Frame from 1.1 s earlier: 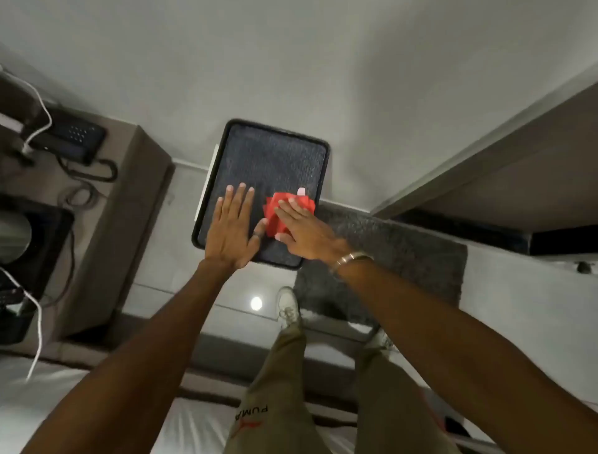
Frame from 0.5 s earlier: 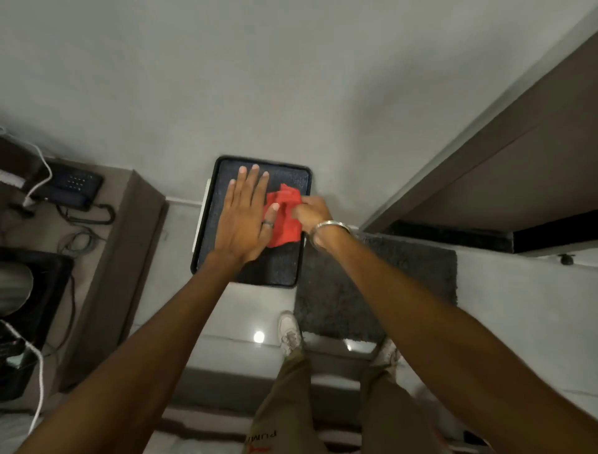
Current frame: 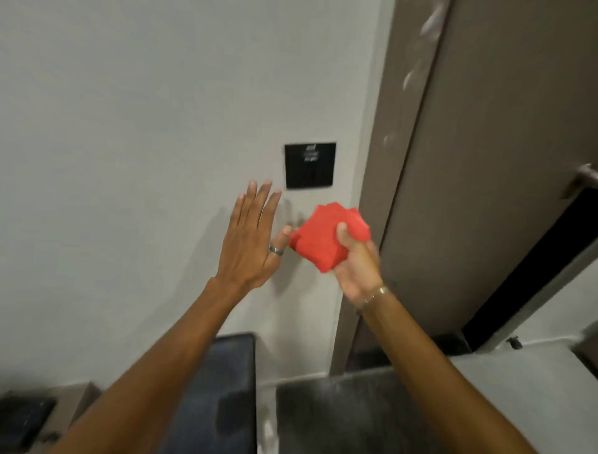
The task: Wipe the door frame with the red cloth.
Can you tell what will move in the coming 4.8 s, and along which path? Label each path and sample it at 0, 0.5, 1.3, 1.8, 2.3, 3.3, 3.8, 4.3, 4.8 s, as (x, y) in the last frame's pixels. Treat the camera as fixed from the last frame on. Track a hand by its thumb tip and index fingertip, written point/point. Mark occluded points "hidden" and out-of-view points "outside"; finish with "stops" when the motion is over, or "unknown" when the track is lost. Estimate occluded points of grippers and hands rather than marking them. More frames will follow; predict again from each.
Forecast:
red cloth: (329, 235) (383, 170) (401, 84) (405, 84) (408, 62) outside outside outside outside
left hand: (289, 221)/(278, 185) (352, 159)/(343, 120) (338, 36)/outside (344, 13)/outside (344, 14)/outside outside outside outside outside
right hand: (349, 220)/(357, 206) (356, 201)/(367, 163) (366, 105)/(393, 55) (373, 98)/(397, 51) (376, 92)/(399, 40) outside outside outside outside

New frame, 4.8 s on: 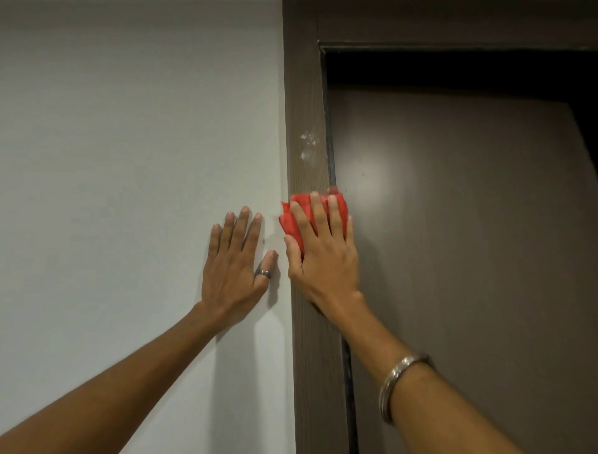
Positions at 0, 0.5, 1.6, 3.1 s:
red cloth: (314, 220) (310, 157) (304, 77) outside
left hand: (270, 249)/(252, 210) (261, 183)/(241, 149) (262, 174)/(240, 139) outside
right hand: (289, 230)/(299, 192) (287, 170)/(295, 138) (281, 83)/(292, 57) outside

